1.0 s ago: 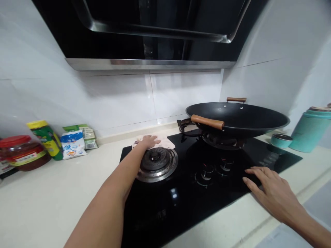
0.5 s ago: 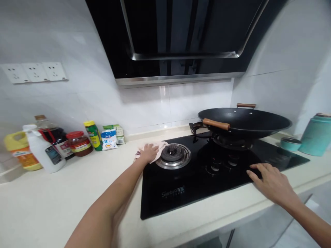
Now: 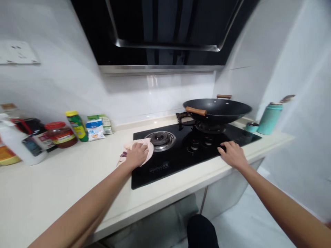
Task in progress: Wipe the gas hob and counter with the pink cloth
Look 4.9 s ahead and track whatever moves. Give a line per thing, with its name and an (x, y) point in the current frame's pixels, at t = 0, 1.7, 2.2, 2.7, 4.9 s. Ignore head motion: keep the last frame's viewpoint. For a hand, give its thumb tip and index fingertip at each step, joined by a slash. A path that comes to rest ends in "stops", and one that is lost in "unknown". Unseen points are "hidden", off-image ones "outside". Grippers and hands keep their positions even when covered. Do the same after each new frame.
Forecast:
pink cloth: (137, 152) hidden (132, 190) (178, 171) (114, 219)
right hand: (219, 147)/(220, 146) (145, 178)/(142, 170) (121, 201)/(123, 177) (176, 163)/(177, 154) (108, 221)/(113, 201)

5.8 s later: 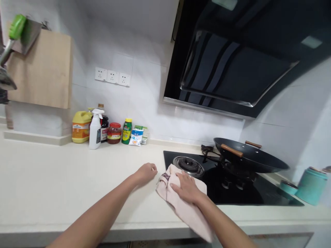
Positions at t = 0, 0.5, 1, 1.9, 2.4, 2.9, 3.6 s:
pink cloth: (183, 197) (170, 173) (165, 158) (163, 205) (165, 183) (160, 163) (167, 194)
left hand: (155, 172)/(156, 174) (159, 177)/(161, 169) (159, 178)/(156, 177) (150, 164)/(149, 165) (153, 168)/(152, 168) (155, 170)/(153, 165) (150, 162)/(149, 160)
right hand: (171, 185)/(176, 174) (161, 163)/(163, 161) (159, 151)/(162, 151) (160, 207)/(160, 196) (157, 172)/(158, 169) (154, 155)/(156, 152) (158, 183)/(157, 178)

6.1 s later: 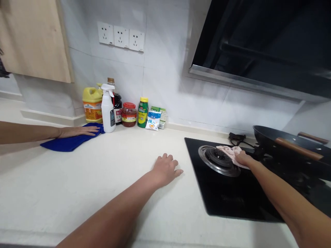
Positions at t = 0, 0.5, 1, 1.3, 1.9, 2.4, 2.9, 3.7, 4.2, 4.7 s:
pink cloth: hidden (240, 164) (234, 175) (229, 183) (199, 182) (192, 176) (239, 202) (234, 228) (192, 204) (190, 185)
left hand: (182, 170)/(177, 167) (182, 170)/(177, 168) (182, 171)/(177, 168) (182, 172)/(177, 167) (182, 169)/(178, 166) (180, 162)/(177, 153) (182, 166)/(179, 161) (184, 168)/(179, 164) (181, 162)/(178, 161) (191, 174)/(189, 154)

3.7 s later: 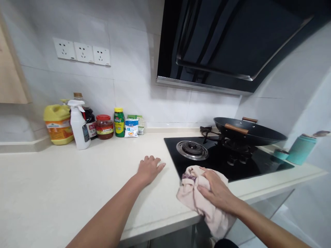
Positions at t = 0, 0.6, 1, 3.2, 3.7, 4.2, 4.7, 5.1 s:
pink cloth: (205, 197) (173, 190) (171, 176) (158, 152) (161, 181) (160, 180) (155, 154) (152, 156)
left hand: (164, 164)/(160, 163) (161, 159)/(159, 160) (170, 167)/(166, 152) (164, 142)/(162, 140) (170, 166)/(169, 161) (169, 164)/(170, 159) (163, 144)/(160, 141) (159, 146)/(156, 143)
right hand: (200, 187)/(198, 174) (162, 180)/(162, 172) (161, 160)/(159, 155) (170, 145)/(169, 148) (172, 144)/(171, 149) (170, 145)/(169, 151) (170, 146)/(169, 150) (169, 148)/(168, 151)

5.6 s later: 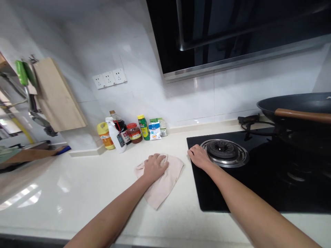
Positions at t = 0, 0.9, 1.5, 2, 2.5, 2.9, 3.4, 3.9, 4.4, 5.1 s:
pink cloth: (160, 178) (174, 172) (163, 154) (154, 182) (147, 217) (150, 189) (163, 160) (166, 159) (170, 193) (178, 184)
left hand: (166, 163)/(165, 158) (184, 157)/(183, 151) (168, 144)/(166, 142) (159, 165)/(158, 159) (154, 195)/(157, 184) (158, 170)/(159, 164) (167, 148)/(165, 145) (170, 148)/(168, 145) (178, 173)/(178, 165) (187, 165)/(187, 158)

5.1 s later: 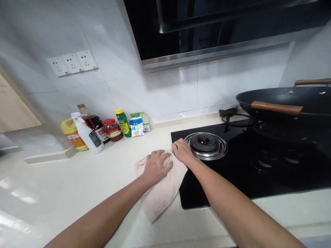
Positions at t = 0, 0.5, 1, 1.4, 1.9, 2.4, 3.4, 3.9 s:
pink cloth: (160, 183) (161, 155) (156, 157) (162, 184) (166, 190) (168, 194) (176, 143) (188, 182)
left hand: (170, 162)/(170, 155) (169, 143)/(167, 139) (160, 145)/(158, 142) (169, 163)/(166, 157) (173, 168)/(171, 161) (153, 155)/(153, 154) (164, 166)/(161, 163) (158, 160)/(159, 161)
right hand: (173, 144)/(173, 149) (173, 144)/(172, 144) (175, 143)/(174, 141) (175, 143)/(174, 143) (173, 145)/(172, 146) (155, 186)/(155, 166) (172, 138)/(178, 134) (176, 173)/(176, 159)

